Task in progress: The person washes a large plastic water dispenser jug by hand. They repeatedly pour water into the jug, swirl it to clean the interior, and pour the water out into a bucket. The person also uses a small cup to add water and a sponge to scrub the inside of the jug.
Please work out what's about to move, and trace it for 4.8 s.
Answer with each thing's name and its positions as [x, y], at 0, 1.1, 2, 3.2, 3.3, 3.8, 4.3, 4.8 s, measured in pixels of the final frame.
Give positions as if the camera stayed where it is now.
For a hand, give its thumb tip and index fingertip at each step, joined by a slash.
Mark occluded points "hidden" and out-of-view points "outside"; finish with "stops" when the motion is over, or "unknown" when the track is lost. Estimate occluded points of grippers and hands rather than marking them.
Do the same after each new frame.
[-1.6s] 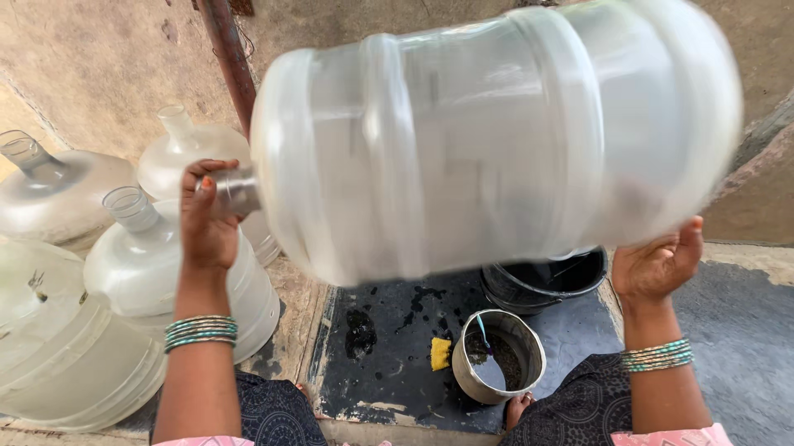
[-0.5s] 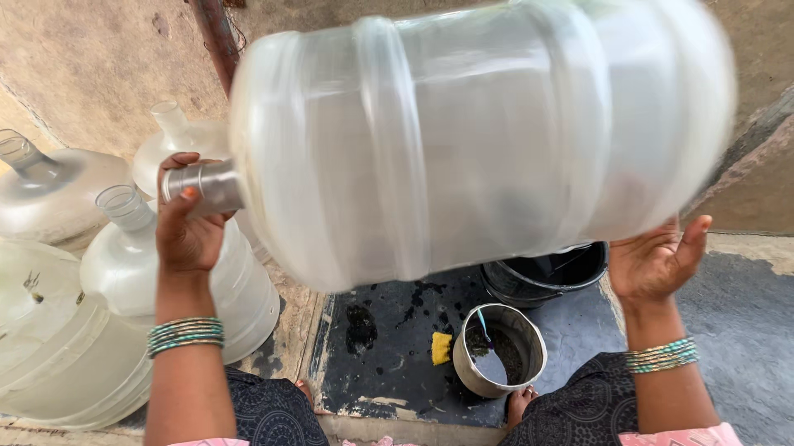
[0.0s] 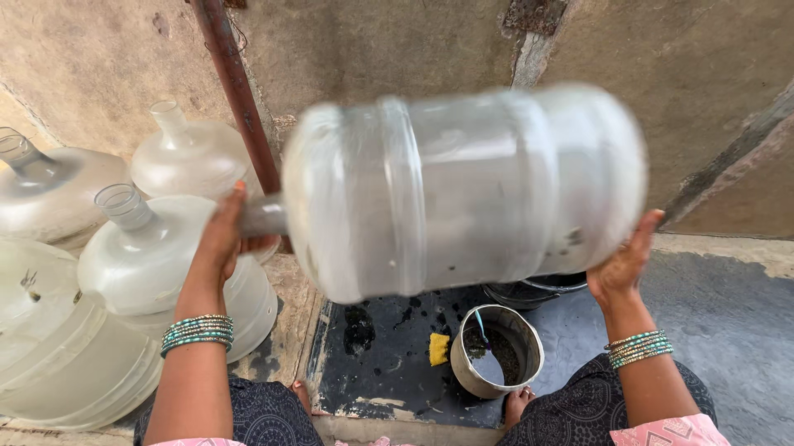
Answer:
large clear plastic water jug: [457, 192] [424, 176] [376, 298] [397, 181] [398, 224] [405, 127] [409, 217] [429, 152]
left hand: [240, 190]/[253, 199] [169, 181]/[166, 164] [411, 228]/[395, 200] [271, 194]/[246, 165] [293, 194]/[267, 188] [204, 185]/[211, 145] [301, 203]/[278, 197] [254, 206]/[248, 167]
right hand: [645, 215]/[607, 189] [603, 205]/[561, 199] [418, 277]/[427, 233] [568, 208]/[549, 222] [545, 237]/[540, 264] [610, 180]/[587, 185] [579, 216]/[565, 237] [640, 189]/[618, 192]

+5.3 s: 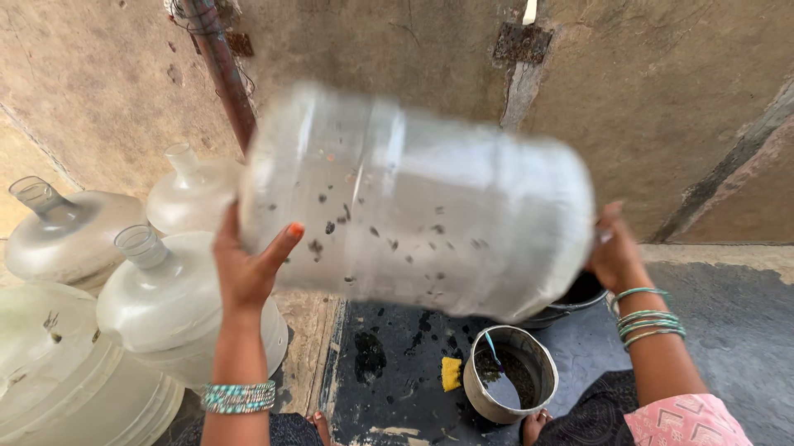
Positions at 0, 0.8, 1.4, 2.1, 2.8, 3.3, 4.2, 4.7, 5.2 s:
large clear plastic water jug: [417, 207] [447, 180] [410, 269] [411, 284] [411, 270] [432, 182] [413, 271] [447, 205] [426, 315]
left hand: [303, 237]/[263, 195] [309, 303]/[228, 192] [296, 240]/[281, 231] [322, 238]/[293, 250] [320, 248]/[284, 246] [276, 254]/[258, 210] [314, 260]/[292, 256] [333, 307]/[284, 224] [336, 280]/[309, 294]
right hand: [583, 222]/[579, 242] [657, 190]/[618, 202] [584, 232]/[584, 267] [553, 242]/[552, 259] [560, 244]/[550, 270] [646, 212]/[620, 213] [563, 244]/[557, 261] [613, 221]/[584, 218] [562, 263]/[564, 283]

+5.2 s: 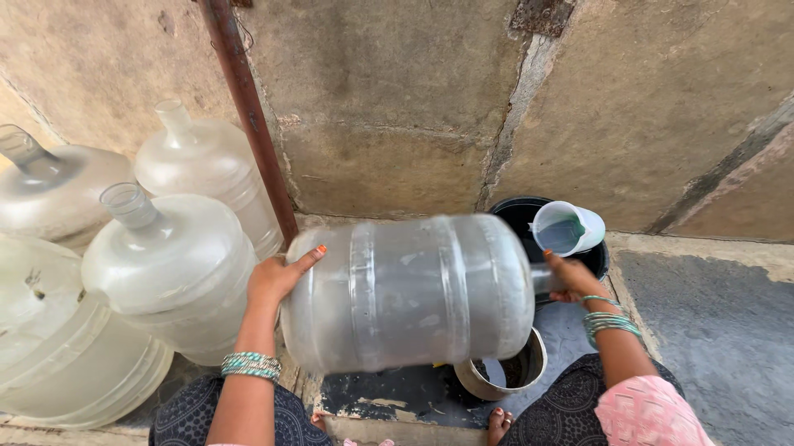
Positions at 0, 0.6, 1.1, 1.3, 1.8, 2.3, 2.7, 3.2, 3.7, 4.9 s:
large clear plastic water jug: [409, 292] [435, 204] [403, 262] [414, 193] [407, 256] [418, 222] [440, 195] [418, 289] [399, 209] [407, 202]
left hand: [319, 252]/[292, 266] [298, 273]/[263, 190] [294, 248]/[286, 233] [214, 254]/[234, 211] [295, 242]/[285, 232] [271, 257]/[267, 228] [290, 278]/[263, 213] [332, 254]/[294, 260] [290, 255]/[258, 206] [266, 279]/[241, 216]
right hand: [549, 248]/[549, 268] [617, 216]/[584, 217] [561, 237]/[555, 259] [620, 226]/[600, 219] [566, 240]/[550, 262] [609, 244]/[597, 238] [617, 228]/[583, 214] [552, 243]/[553, 281] [584, 238]/[570, 237] [608, 228]/[595, 223]

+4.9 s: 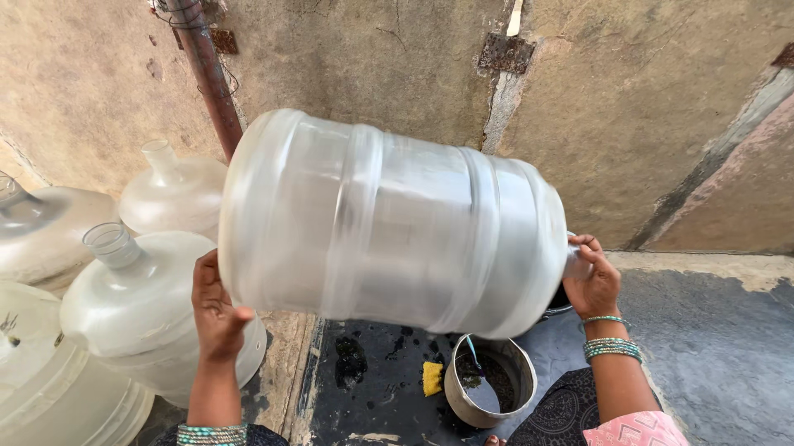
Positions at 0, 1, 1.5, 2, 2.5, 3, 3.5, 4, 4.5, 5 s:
large clear plastic water jug: [393, 228] [427, 235] [396, 323] [412, 220] [398, 316] [416, 220] [412, 271] [410, 307] [405, 278] [412, 234]
left hand: [258, 306]/[234, 247] [296, 339]/[248, 253] [311, 289]/[277, 295] [266, 314]/[236, 240] [312, 283]/[284, 285] [231, 299]/[246, 251] [282, 274]/[287, 283] [310, 287]/[291, 302] [303, 296]/[285, 280] [282, 305]/[263, 251]
right hand: [583, 246]/[571, 242] [616, 242]/[583, 238] [532, 275]/[539, 315] [609, 247]/[590, 232] [536, 270]/[538, 309] [617, 244]/[590, 233] [565, 252]/[548, 267] [540, 266]/[549, 279] [559, 254]/[557, 254] [595, 241]/[572, 244]

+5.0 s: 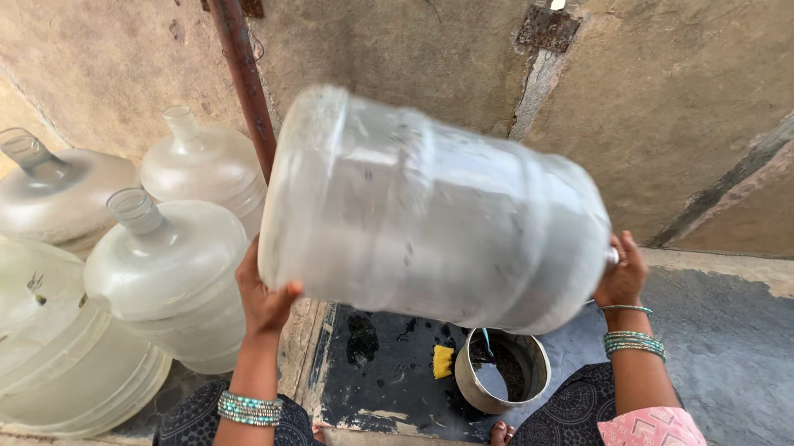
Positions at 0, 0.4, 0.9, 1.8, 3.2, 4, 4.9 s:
large clear plastic water jug: [434, 217] [410, 320] [425, 219] [439, 211] [428, 229] [440, 203] [379, 294]
left hand: [301, 282]/[281, 225] [322, 271]/[287, 291] [307, 286]/[257, 226] [264, 277]/[261, 219] [303, 263]/[290, 227] [270, 299]/[253, 224] [304, 256]/[258, 264]
right hand: [624, 235]/[598, 237] [549, 264]/[554, 296] [616, 239]/[597, 229] [661, 243]/[640, 233] [606, 242]/[587, 249] [654, 236]/[605, 236] [526, 278]/[525, 312]

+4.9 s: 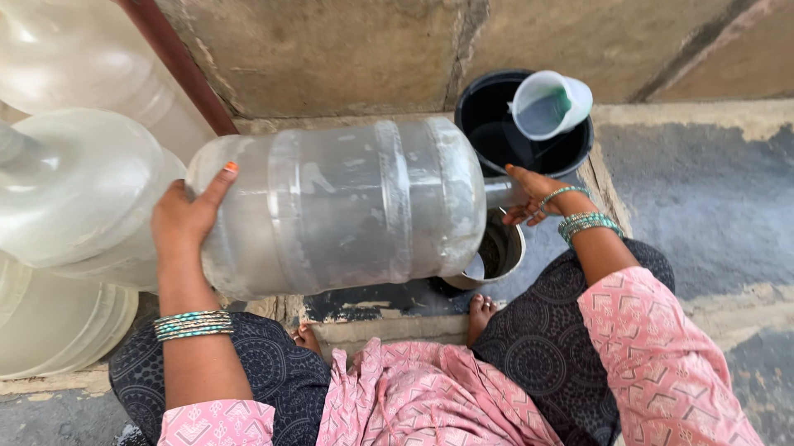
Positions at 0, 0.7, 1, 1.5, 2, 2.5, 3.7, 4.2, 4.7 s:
large clear plastic water jug: [341, 206] [337, 129] [368, 77] [388, 211] [386, 121] [402, 228] [388, 212] [383, 106] [393, 234]
left hand: [235, 174]/[185, 189] [189, 167]/[168, 150] [179, 266]/[105, 168] [272, 180]/[226, 191] [103, 252]/[111, 155] [211, 170]/[251, 176] [265, 194]/[226, 208] [216, 280]/[116, 159] [274, 198]/[242, 222]
right hand: [509, 166]/[507, 204] [577, 108]/[554, 130] [669, 104]/[628, 95] [557, 141]/[553, 169] [679, 115]/[609, 111] [579, 133]/[562, 156] [554, 145]/[552, 174] [621, 113]/[592, 110] [549, 147]/[547, 167]

